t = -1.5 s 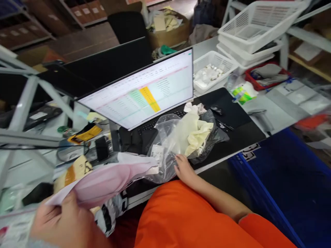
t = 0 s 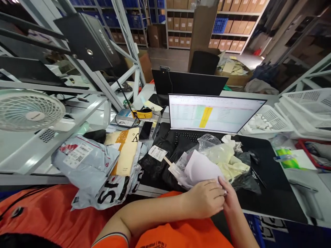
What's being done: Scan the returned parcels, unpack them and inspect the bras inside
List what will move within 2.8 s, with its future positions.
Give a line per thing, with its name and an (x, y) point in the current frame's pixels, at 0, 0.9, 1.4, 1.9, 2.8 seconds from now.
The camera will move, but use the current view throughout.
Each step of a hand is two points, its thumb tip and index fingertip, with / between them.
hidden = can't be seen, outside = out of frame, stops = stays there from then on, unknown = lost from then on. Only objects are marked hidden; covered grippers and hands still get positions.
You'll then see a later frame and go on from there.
lilac bra: (202, 169) (273, 170) (208, 175) (205, 176) (218, 175)
left hand: (223, 206)/(223, 201) (196, 183)/(194, 177) (177, 166)/(173, 159) (174, 169)/(172, 161) (168, 179)/(169, 182)
right hand: (219, 178)/(216, 176) (298, 181)/(308, 169) (218, 176)/(214, 173) (212, 182)/(211, 172) (223, 183)/(226, 186)

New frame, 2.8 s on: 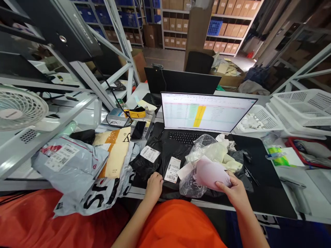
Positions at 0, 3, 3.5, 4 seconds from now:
lilac bra: (211, 174) (194, 175) stops
left hand: (161, 180)/(162, 182) (187, 144)/(181, 139) stops

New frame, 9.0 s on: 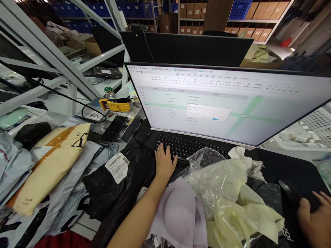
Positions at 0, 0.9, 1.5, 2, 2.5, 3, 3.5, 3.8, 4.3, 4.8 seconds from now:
left hand: (175, 155)/(168, 146) (173, 153)/(167, 145) (158, 159)/(156, 147) (160, 159)/(161, 148) (167, 152)/(162, 142) (173, 152)/(166, 142) stops
right hand: (304, 196)/(311, 186) (203, 153)/(204, 145) (200, 153)/(206, 148) (192, 158)/(185, 150) (186, 163)/(184, 153) (184, 161)/(186, 152) (184, 157)/(187, 150) (184, 157)/(184, 151) (189, 155)/(197, 148) (196, 154)/(206, 148)

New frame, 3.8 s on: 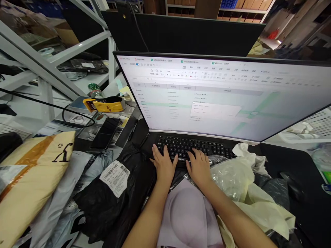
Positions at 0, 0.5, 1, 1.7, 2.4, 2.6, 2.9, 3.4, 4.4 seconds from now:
right hand: (188, 159)/(188, 152) (193, 157)/(200, 148) (201, 155)/(210, 147) (202, 155)/(203, 145) (202, 155)/(204, 146) unknown

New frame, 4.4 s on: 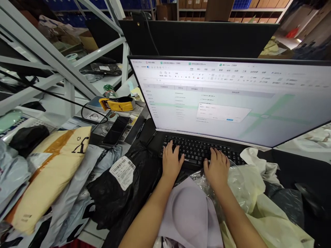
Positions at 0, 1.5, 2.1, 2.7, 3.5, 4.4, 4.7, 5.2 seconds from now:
left hand: (181, 153)/(178, 146) (180, 156)/(179, 148) (180, 155)/(180, 147) (181, 155)/(179, 147) (181, 155)/(180, 148) (180, 155)/(179, 148) (180, 155)/(180, 148) (172, 156)/(177, 149)
right hand: (208, 158)/(211, 148) (189, 157)/(190, 148) (202, 156)/(209, 148) (205, 155)/(210, 147) (206, 155)/(209, 148) (207, 155)/(210, 147) (206, 155)/(210, 148) (195, 161)/(194, 154)

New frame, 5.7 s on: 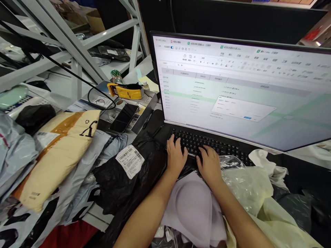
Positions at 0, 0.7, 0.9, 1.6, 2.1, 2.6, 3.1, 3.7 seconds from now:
left hand: (183, 148)/(181, 138) (181, 147)/(180, 139) (184, 149)/(185, 143) (184, 149)/(186, 143) (182, 147)/(181, 139) (182, 146)/(181, 138) (178, 149)/(183, 142) (190, 150)/(185, 139)

